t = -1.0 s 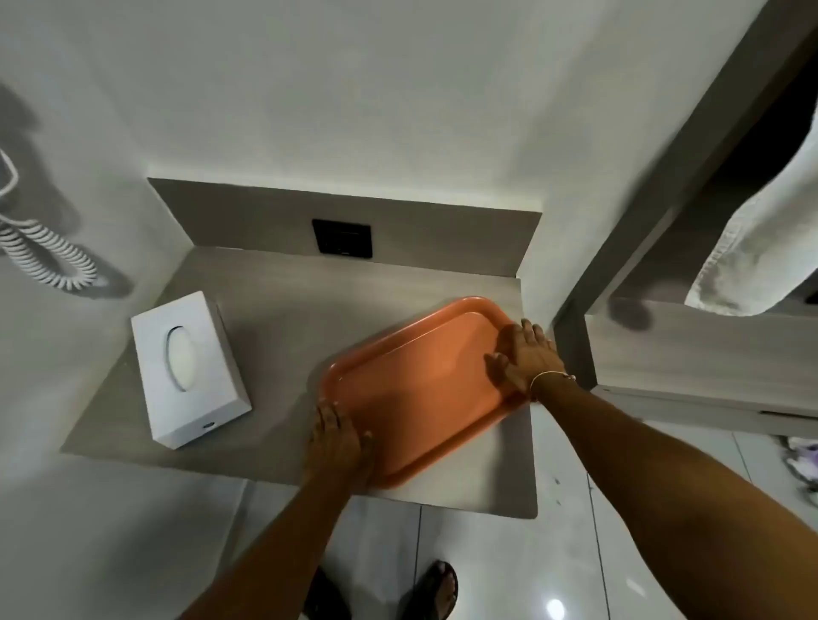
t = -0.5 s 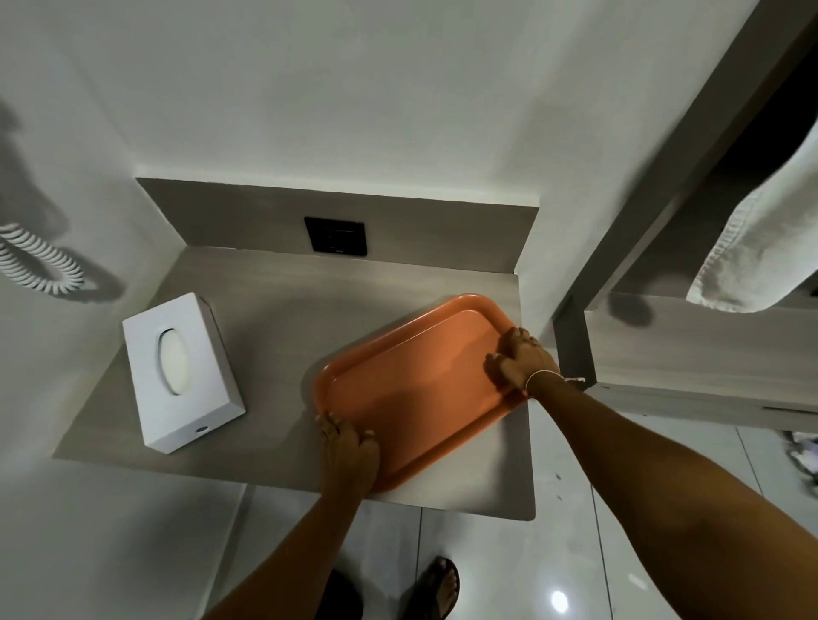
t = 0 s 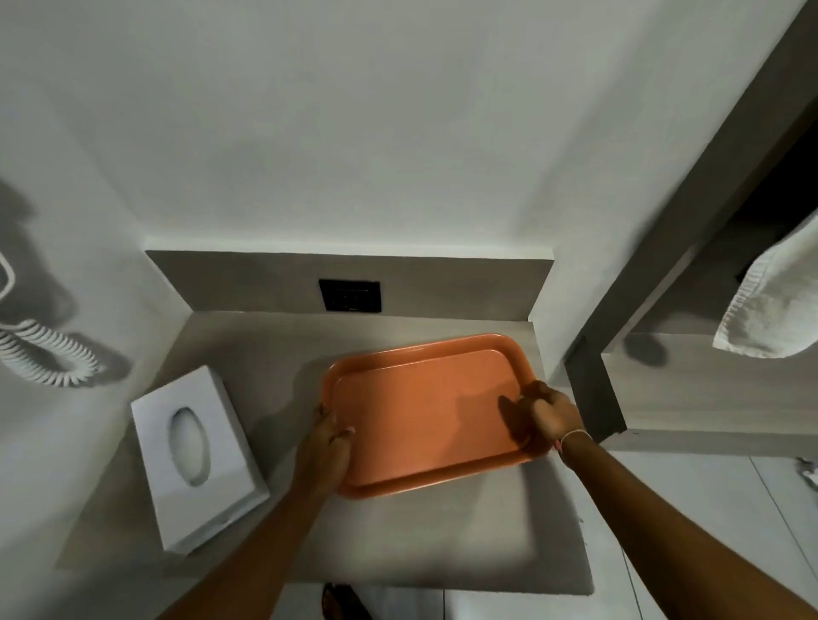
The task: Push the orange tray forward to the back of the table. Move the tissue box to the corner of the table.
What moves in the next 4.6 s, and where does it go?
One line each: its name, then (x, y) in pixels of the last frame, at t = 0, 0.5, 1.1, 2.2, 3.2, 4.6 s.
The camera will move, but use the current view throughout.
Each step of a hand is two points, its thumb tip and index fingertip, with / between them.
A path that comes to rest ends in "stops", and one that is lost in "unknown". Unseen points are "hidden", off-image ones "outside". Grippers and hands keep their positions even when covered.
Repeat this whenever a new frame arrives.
orange plastic tray: (432, 413) (413, 381) (410, 374) (418, 366) stops
white tissue box: (196, 456) (196, 456) (196, 456) (196, 456) (192, 442) (171, 365)
left hand: (350, 432)/(336, 407) (335, 372)/(326, 356) (355, 448)/(345, 409) (199, 445)/(170, 420) (173, 471)/(144, 444) (164, 478)/(135, 465)
right hand: (517, 401)/(518, 399) (492, 385)/(492, 377) (441, 448)/(458, 405) (273, 444)/(282, 397) (221, 448)/(217, 399) (210, 463)/(181, 422)

